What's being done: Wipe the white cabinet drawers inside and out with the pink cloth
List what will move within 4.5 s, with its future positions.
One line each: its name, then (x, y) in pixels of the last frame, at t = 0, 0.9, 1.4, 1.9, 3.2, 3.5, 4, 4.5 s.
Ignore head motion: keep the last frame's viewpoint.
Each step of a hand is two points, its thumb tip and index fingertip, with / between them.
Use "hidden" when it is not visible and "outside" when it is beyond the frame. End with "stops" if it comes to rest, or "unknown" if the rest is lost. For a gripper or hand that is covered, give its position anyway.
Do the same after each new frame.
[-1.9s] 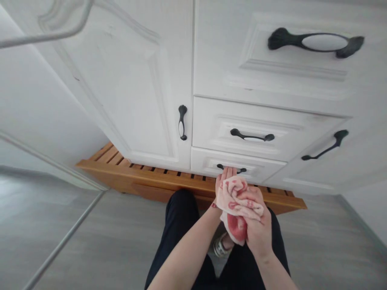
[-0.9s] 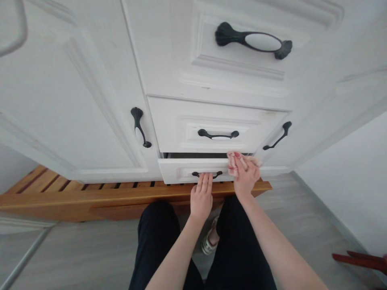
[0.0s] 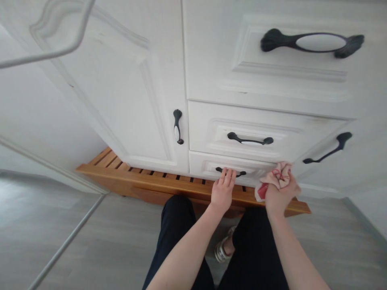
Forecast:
pink cloth: (275, 179) (197, 173) (207, 177) (210, 163) hidden (251, 173) (214, 170) (222, 177)
left hand: (227, 186)/(235, 171) (219, 240)/(217, 237) unknown
right hand: (267, 175)/(287, 170) (190, 176)/(186, 169) (195, 179)/(192, 177) (205, 167)/(199, 163) unknown

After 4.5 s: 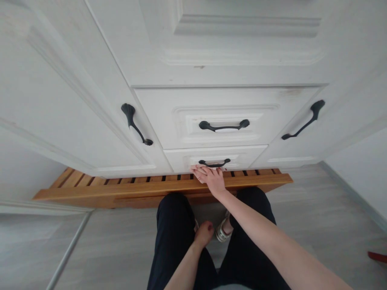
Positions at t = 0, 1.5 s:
pink cloth: (209, 169) (234, 176)
right hand: (204, 175)/(196, 171) (233, 183)/(230, 181)

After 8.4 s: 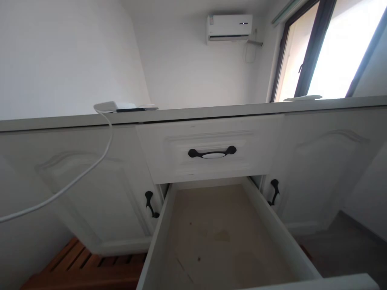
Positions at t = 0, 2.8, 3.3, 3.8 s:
pink cloth: hidden (184, 259) (179, 186) (221, 184)
white drawer with black handle: (224, 242) hidden hidden (225, 256)

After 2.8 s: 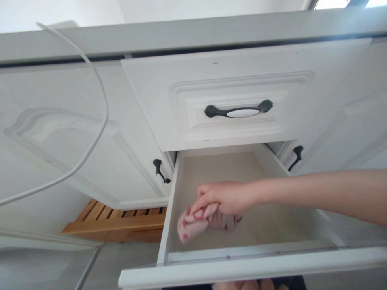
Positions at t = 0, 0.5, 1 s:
pink cloth: (206, 221) (189, 154) (234, 152)
right hand: (210, 213)/(195, 221) (191, 154)/(183, 162) (237, 155)/(232, 160)

